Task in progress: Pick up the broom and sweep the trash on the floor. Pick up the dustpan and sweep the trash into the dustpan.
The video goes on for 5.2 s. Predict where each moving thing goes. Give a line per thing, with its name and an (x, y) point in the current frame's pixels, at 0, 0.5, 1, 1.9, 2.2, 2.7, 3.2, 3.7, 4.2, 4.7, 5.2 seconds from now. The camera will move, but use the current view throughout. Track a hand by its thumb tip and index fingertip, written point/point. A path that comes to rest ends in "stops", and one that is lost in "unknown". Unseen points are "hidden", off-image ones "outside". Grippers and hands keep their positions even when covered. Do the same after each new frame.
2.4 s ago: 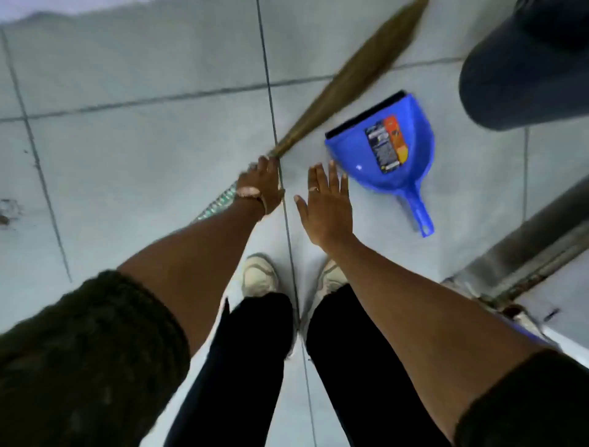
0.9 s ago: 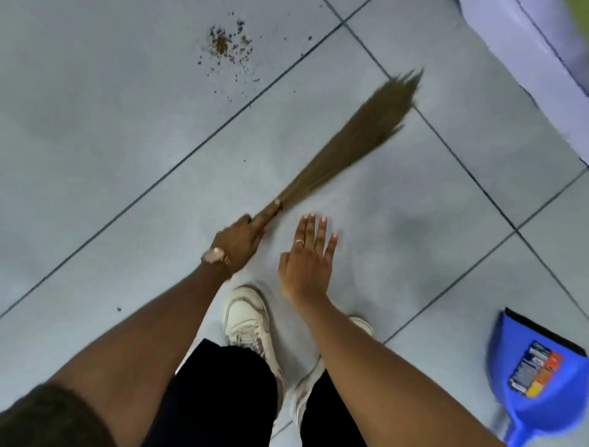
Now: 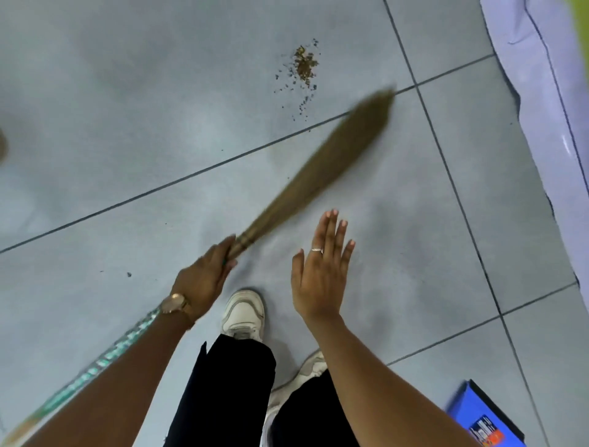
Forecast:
grass broom with green patterned handle: (245, 241) (203, 237) (225, 144) (235, 139) (243, 187) (224, 232) (197, 177) (250, 146) (363, 291) (427, 377) (427, 390)
blue plastic dustpan: (488, 429) (488, 429) (488, 429) (488, 429) (488, 429) (488, 429) (488, 429) (488, 429) (488, 429) (488, 429) (477, 446)
small pile of brown crumbs: (305, 67) (305, 67) (305, 67) (305, 67) (329, 92) (326, 91) stops
left hand: (233, 260)/(233, 236) (189, 247)/(191, 235) (212, 161)/(209, 140) (231, 156)/(224, 133) (235, 203)/(233, 176) (211, 250)/(211, 226) (175, 184)/(187, 166) (231, 159)/(239, 136) (345, 300)/(352, 286) (415, 384)/(417, 367) (416, 392)/(418, 383)
right hand: (301, 251)/(329, 217) (278, 265)/(301, 236) (265, 228)/(292, 195) (292, 221)/(317, 194) (297, 216)/(324, 182) (296, 263)/(326, 231) (289, 260)/(304, 229) (289, 230)/(312, 198) (396, 359)/(422, 353) outside outside

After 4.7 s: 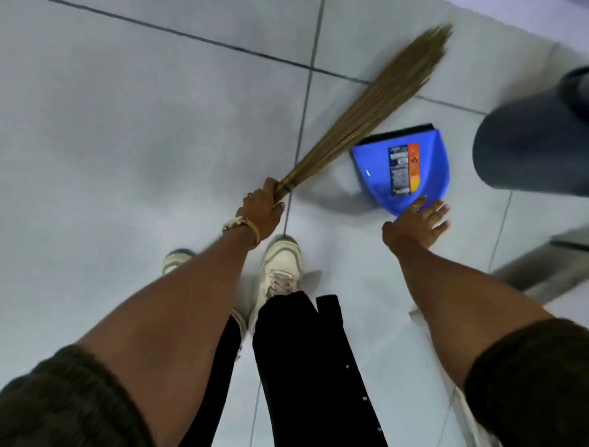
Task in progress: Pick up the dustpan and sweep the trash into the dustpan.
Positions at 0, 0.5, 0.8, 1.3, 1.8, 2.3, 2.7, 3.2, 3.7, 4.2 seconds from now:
grass broom with green patterned handle: (286, 186) (307, 190) (265, 163) outside outside outside outside outside outside outside
blue plastic dustpan: (404, 171) (402, 171) (371, 152) (115, 108) outside outside outside outside outside (15, 83)
small pile of brown crumbs: outside outside outside outside outside outside outside outside outside (20, 67)
left hand: (281, 202)/(275, 189) (299, 202)/(298, 195) (260, 180)/(255, 172) outside outside outside outside outside outside outside
right hand: (394, 225)/(426, 199) (402, 223)/(422, 199) (365, 206)/(388, 198) (171, 171)/(176, 148) (42, 194)/(46, 182) outside (24, 123)/(22, 100) (24, 75)/(16, 57) (31, 89)/(28, 74) (60, 91)/(57, 73)

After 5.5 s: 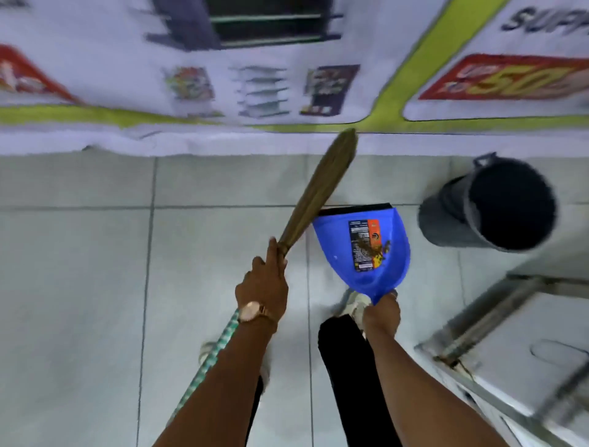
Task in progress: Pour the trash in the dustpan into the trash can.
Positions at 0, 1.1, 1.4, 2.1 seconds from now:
grass broom with green patterned handle: (283, 247) (439, 200) (431, 203) (331, 228)
blue plastic dustpan: (365, 249) (558, 211) (564, 211) (402, 273)
left hand: (285, 258)/(274, 236) (441, 204)/(429, 206) (432, 207)/(421, 207) (329, 233)/(325, 223)
right hand: (374, 311)/(384, 297) (562, 253)/(542, 255) (541, 254)/(524, 253) (405, 311)/(417, 306)

